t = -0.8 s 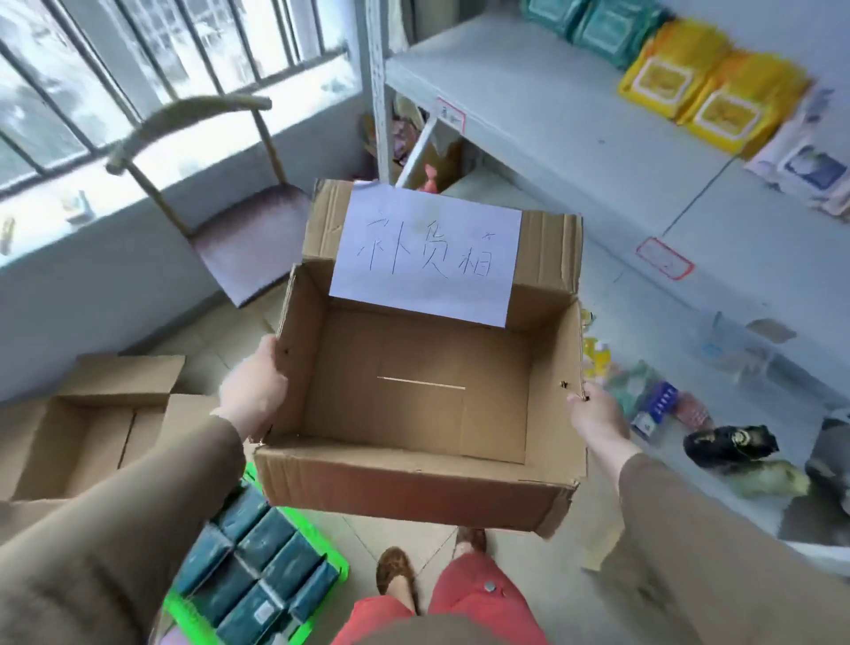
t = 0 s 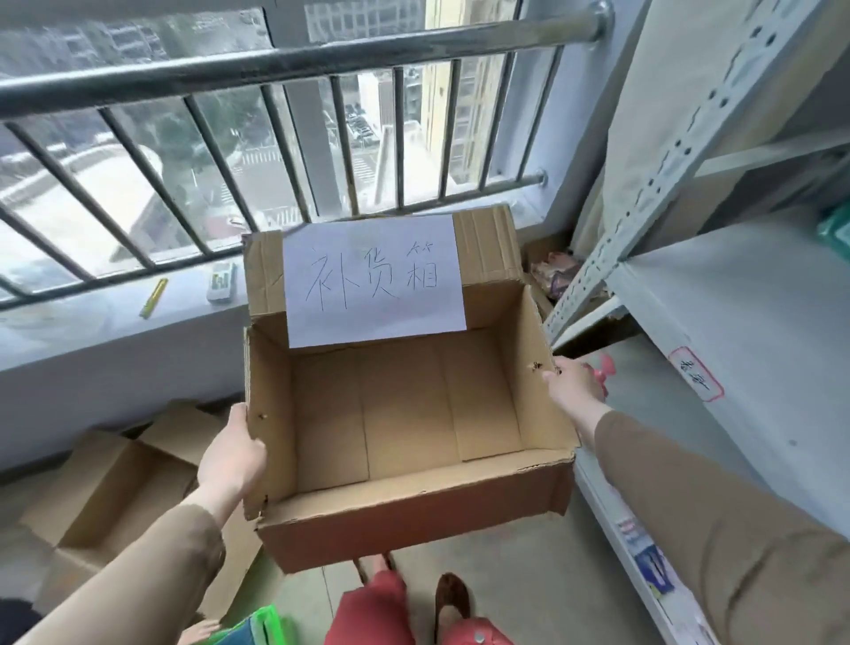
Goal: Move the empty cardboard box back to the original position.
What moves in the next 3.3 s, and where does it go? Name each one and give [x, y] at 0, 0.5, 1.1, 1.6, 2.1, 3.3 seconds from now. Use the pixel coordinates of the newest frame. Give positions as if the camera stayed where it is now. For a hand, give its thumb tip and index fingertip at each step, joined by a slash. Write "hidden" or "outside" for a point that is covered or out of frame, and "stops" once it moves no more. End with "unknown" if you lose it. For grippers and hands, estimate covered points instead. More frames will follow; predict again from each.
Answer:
open cardboard box with paper label: [405, 392] [370, 324] [380, 339] [384, 348] [379, 332] [372, 330]
left hand: [254, 441]/[257, 415] [254, 374]/[256, 359] [271, 364]/[265, 353] [274, 367]/[264, 355] [287, 320]/[260, 305] [266, 271]/[241, 274]
right hand: [548, 369]/[554, 359] [481, 299]/[482, 298] [467, 297]/[473, 295] [479, 311]/[484, 303] [460, 264]/[468, 266] [460, 295]/[466, 264]

